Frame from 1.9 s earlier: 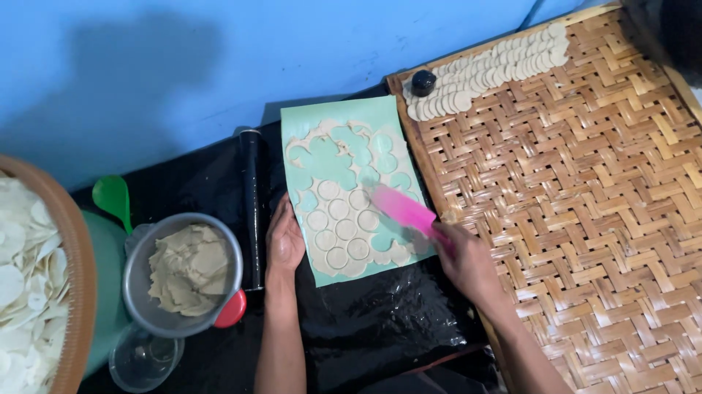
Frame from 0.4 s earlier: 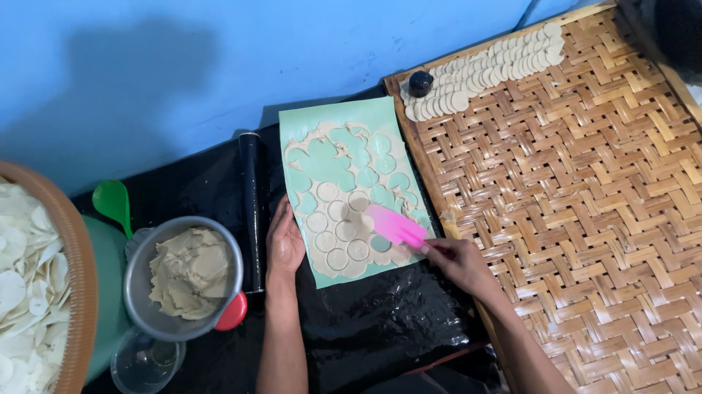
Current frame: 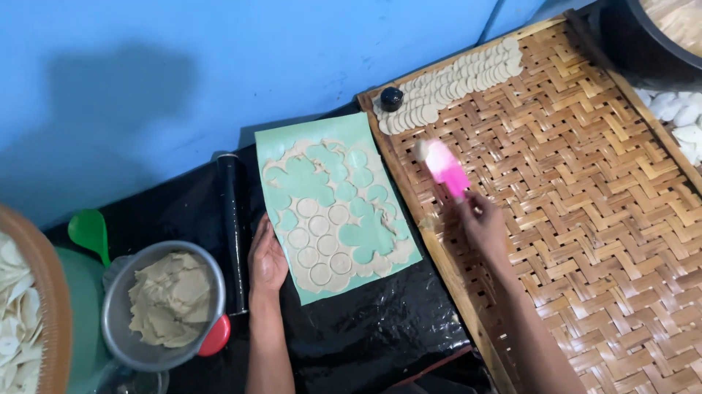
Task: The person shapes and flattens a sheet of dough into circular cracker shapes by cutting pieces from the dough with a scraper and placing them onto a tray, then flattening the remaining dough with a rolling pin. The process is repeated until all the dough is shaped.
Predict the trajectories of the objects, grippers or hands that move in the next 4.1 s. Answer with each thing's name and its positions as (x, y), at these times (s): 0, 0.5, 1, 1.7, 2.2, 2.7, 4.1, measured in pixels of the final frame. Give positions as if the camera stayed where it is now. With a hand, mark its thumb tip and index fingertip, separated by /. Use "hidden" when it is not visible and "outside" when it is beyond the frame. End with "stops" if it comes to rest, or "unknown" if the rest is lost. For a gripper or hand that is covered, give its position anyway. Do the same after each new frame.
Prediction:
pink spatula: (445, 167) (457, 124) (462, 125) (383, 215) (375, 226) (376, 223) (377, 216)
round dough piece: (422, 149) (434, 105) (432, 112) stops
right hand: (459, 202)/(461, 195) (466, 151)/(473, 147) (470, 153)/(475, 148) (411, 242)/(412, 228) (402, 250)/(403, 243) (400, 252)/(404, 242) (398, 244)/(402, 235)

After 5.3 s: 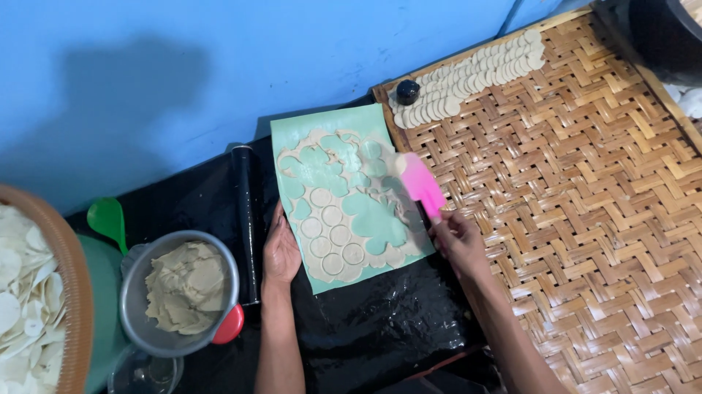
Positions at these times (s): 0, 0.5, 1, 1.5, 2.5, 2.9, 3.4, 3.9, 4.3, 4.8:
pink spatula: (421, 184) (480, 123) (483, 120) (439, 154) (373, 224) (374, 217) (364, 213) (368, 219) (362, 220) (370, 215)
round dough piece: (400, 164) (458, 102) (460, 100) (451, 106) stops
right hand: (435, 223)/(431, 221) (484, 153)/(489, 152) (486, 149)/(491, 147) (455, 191)/(460, 179) (400, 251)/(399, 242) (401, 248)/(401, 236) (391, 240)/(390, 228) (390, 246)/(393, 236) (387, 241)/(389, 233) (396, 241)/(392, 243)

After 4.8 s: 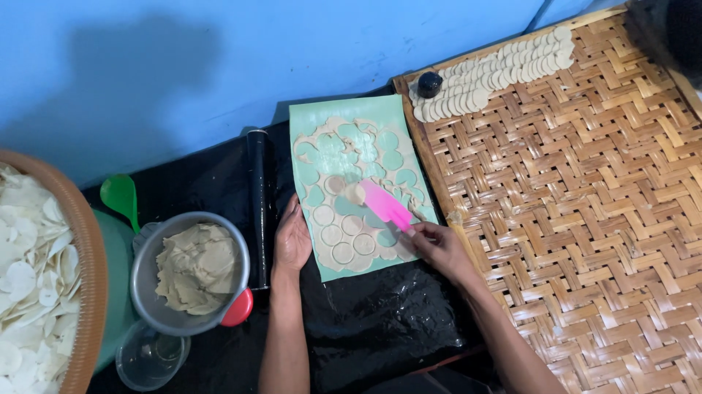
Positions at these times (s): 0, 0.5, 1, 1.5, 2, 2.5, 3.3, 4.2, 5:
pink spatula: (386, 206) (500, 134) (511, 113) (517, 111) (395, 207) (393, 220) (397, 226) (399, 231) (390, 217)
round dough piece: (354, 194) (479, 110) (490, 90) (486, 96) stops
right hand: (411, 234)/(407, 235) (505, 167)/(509, 165) (513, 140)/(519, 141) (522, 143)/(531, 138) (424, 234)/(426, 222) (416, 245)/(418, 233) (425, 246)/(424, 236) (429, 246)/(427, 238) (418, 230)/(420, 220)

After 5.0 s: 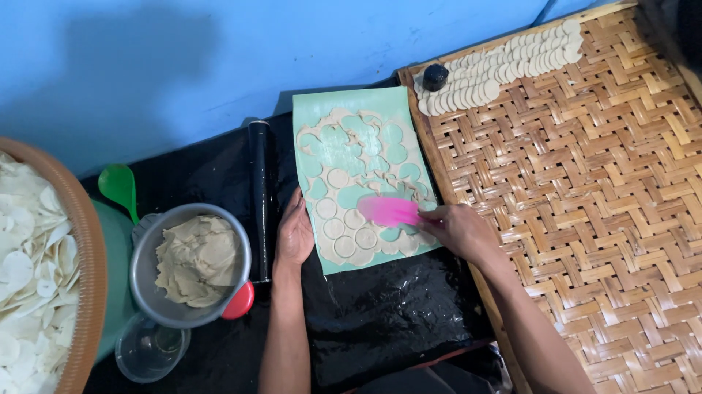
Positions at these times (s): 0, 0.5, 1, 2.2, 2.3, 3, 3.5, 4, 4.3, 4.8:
pink spatula: (392, 211) (384, 217) (402, 192) (528, 106) (528, 105) (382, 190) (385, 184) (379, 184) (377, 178) (373, 179)
round dough piece: (354, 219) (352, 220) (369, 183) (505, 84) (499, 84) stops
right hand: (420, 224)/(422, 214) (417, 230)/(413, 220) (432, 218)/(425, 214) (531, 137)/(541, 130) (529, 144)/(543, 130) (408, 224)/(408, 207) (407, 216)/(409, 204) (402, 218)/(406, 205) (404, 201)/(405, 188) (398, 202)/(396, 197)

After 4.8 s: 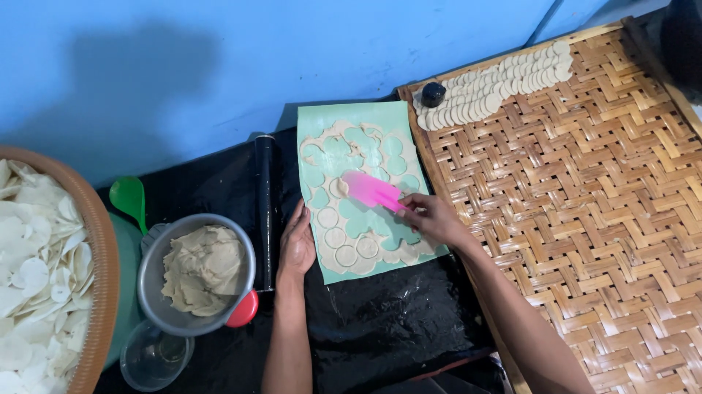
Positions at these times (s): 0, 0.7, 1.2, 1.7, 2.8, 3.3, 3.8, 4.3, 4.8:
pink spatula: (374, 192) (425, 159) (524, 117) (529, 120) (369, 195) (365, 216) (363, 226) (375, 204) (364, 209)
round dough piece: (341, 187) (400, 135) (503, 94) stops
right hand: (399, 214)/(397, 209) (438, 199)/(433, 192) (525, 148)/(527, 148) (529, 149)/(536, 146) (401, 216)/(400, 202) (395, 239)/(396, 224) (397, 247)/(395, 235) (405, 230)/(405, 221) (397, 234)/(397, 221)

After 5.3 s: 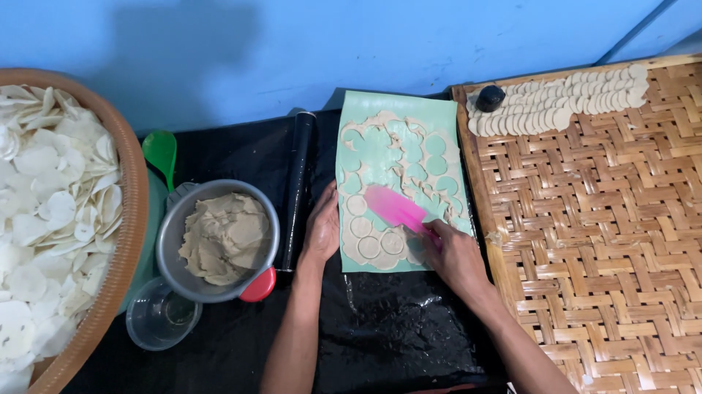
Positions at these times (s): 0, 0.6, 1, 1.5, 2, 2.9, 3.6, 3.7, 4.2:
pink spatula: (398, 209) (395, 205) (472, 195) (606, 162) (601, 138) (568, 149) (474, 249) (471, 251) (475, 239)
green mat with cut dough sheet: (403, 183) (405, 183) (392, 186) (431, 184) (441, 196) (443, 193) (439, 186) stops
round dough piece: (356, 205) (361, 196) (445, 173) (585, 134) (576, 110) hidden hidden hidden hidden
left hand: (334, 192)/(347, 176) (336, 192)/(347, 175) (326, 198)/(331, 181) (364, 191)/(371, 175) (373, 195)/(380, 180) (370, 192)/(380, 178) (361, 189)/(376, 176) stops
right hand: (423, 240)/(429, 229) (423, 237)/(421, 236) (491, 237)/(486, 236) (600, 201)/(601, 201) (601, 172)/(605, 174) (575, 186)/(586, 180) (503, 283)/(513, 275) (504, 285)/(511, 276) (503, 273)/(508, 266)

